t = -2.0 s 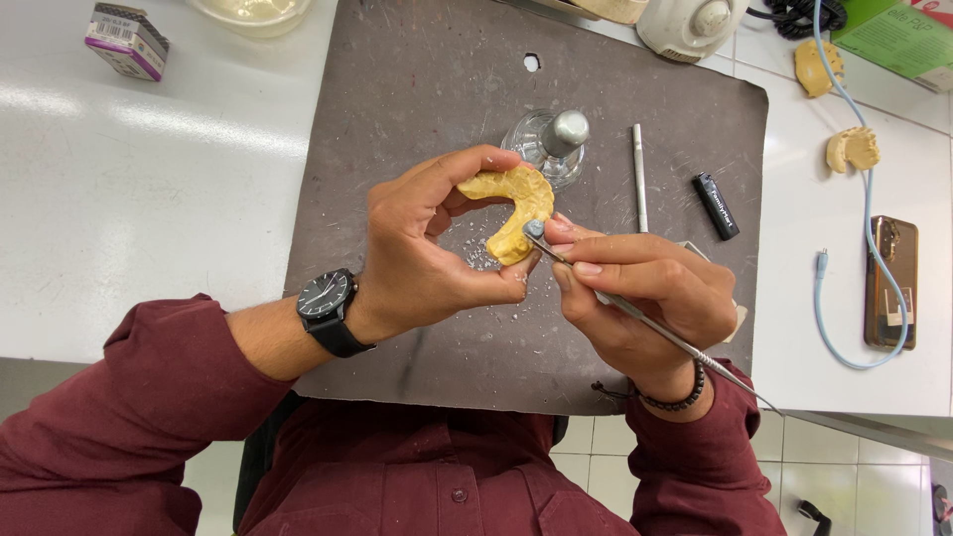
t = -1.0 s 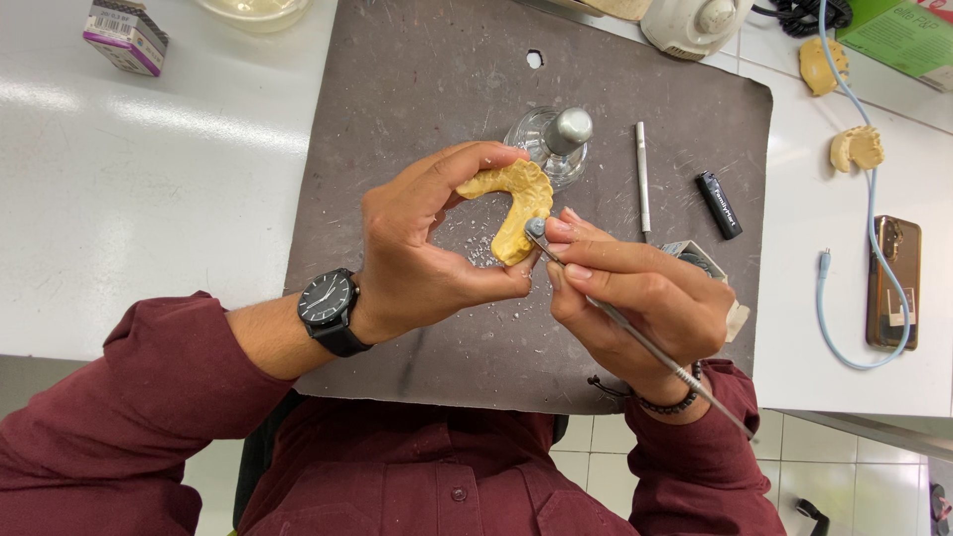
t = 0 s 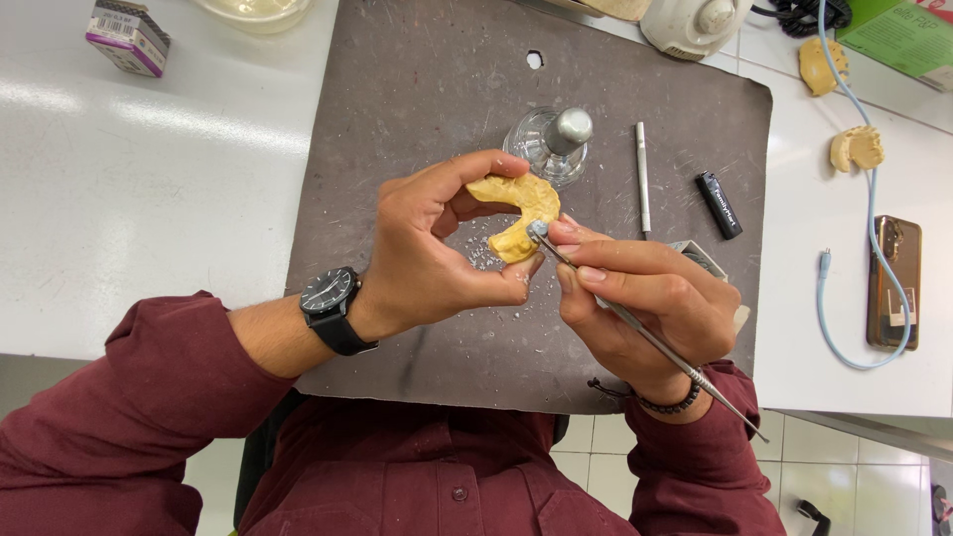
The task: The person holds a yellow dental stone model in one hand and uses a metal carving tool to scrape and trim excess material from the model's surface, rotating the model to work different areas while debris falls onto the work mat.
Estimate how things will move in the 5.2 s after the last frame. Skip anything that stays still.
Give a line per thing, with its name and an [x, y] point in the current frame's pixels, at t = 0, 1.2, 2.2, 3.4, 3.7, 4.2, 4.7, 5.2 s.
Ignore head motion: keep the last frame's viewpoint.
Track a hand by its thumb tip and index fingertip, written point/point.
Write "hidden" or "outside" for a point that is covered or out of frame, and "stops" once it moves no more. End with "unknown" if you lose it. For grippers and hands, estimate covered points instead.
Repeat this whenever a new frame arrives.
yellow dental model with blue wax tooth: [532, 210] [530, 210] [514, 223] [526, 217] stops
metal carving tool: [648, 335] [649, 340] [712, 301] [651, 334] [658, 329] [656, 332] [650, 336] [649, 338]
left hand: [533, 264]/[524, 161] [527, 263]/[521, 164] [506, 247]/[546, 202] [528, 264]/[531, 181] [523, 267]/[531, 182] [527, 271]/[530, 180] [529, 265]/[525, 169] [527, 265]/[524, 167]
right hand: [557, 263]/[596, 268] [555, 270]/[590, 273] [634, 236]/[660, 239] [554, 258]/[588, 268] [559, 263]/[595, 265] [558, 264]/[594, 271] stops

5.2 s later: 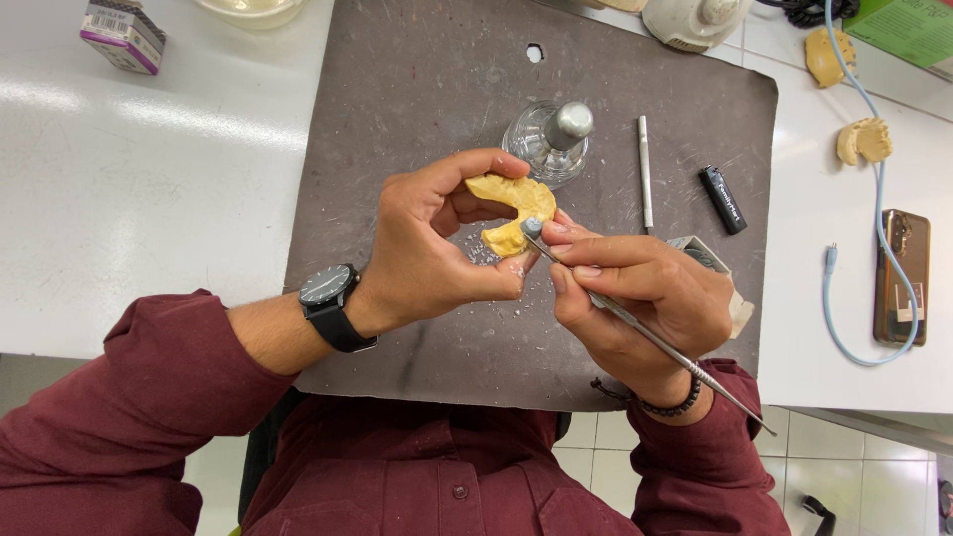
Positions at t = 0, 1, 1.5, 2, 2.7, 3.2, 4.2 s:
yellow dental model with blue wax tooth: [527, 208] [525, 207] [523, 205] [521, 203] [522, 205] [521, 201] [535, 266]
metal carving tool: [651, 335] [643, 337] [643, 336] [643, 336] [654, 331] [633, 340] [753, 323]
left hand: [527, 262]/[523, 162] [531, 258]/[521, 159] [528, 254]/[510, 156] [528, 250]/[511, 153] [534, 241]/[509, 149] [540, 233]/[506, 144] [553, 304]/[532, 214]
right hand: [556, 263]/[592, 270] [552, 260]/[593, 266] [552, 261]/[591, 270] [550, 259]/[588, 263] [558, 258]/[598, 262] [547, 263]/[584, 268] [701, 251]/[705, 225]

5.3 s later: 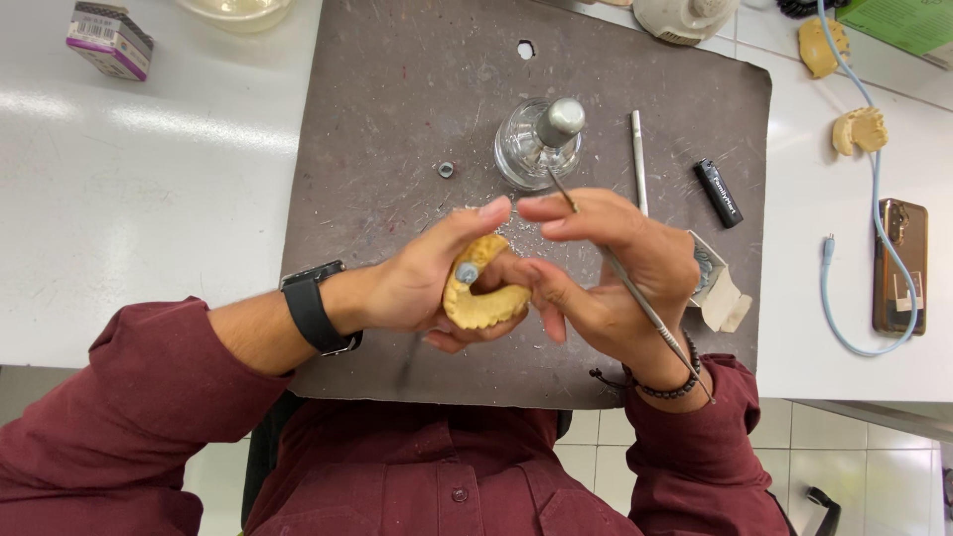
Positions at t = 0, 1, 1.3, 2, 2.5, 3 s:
yellow dental model with blue wax tooth: [474, 292] [465, 355] [464, 354] [480, 219] [482, 211] [456, 235]
metal carving tool: [628, 283] [640, 342] [639, 342] [593, 289] [594, 288] [586, 256]
left hand: [498, 190]/[557, 336] [512, 242]/[539, 425] [515, 240]/[541, 423] [439, 172]/[519, 158] [449, 172]/[524, 158] [447, 118]/[523, 195]
right hand: [524, 265]/[552, 223] [516, 326]/[557, 299] [515, 324]/[554, 295] [494, 260]/[528, 229] [495, 248]/[523, 224] [494, 207]/[503, 185]

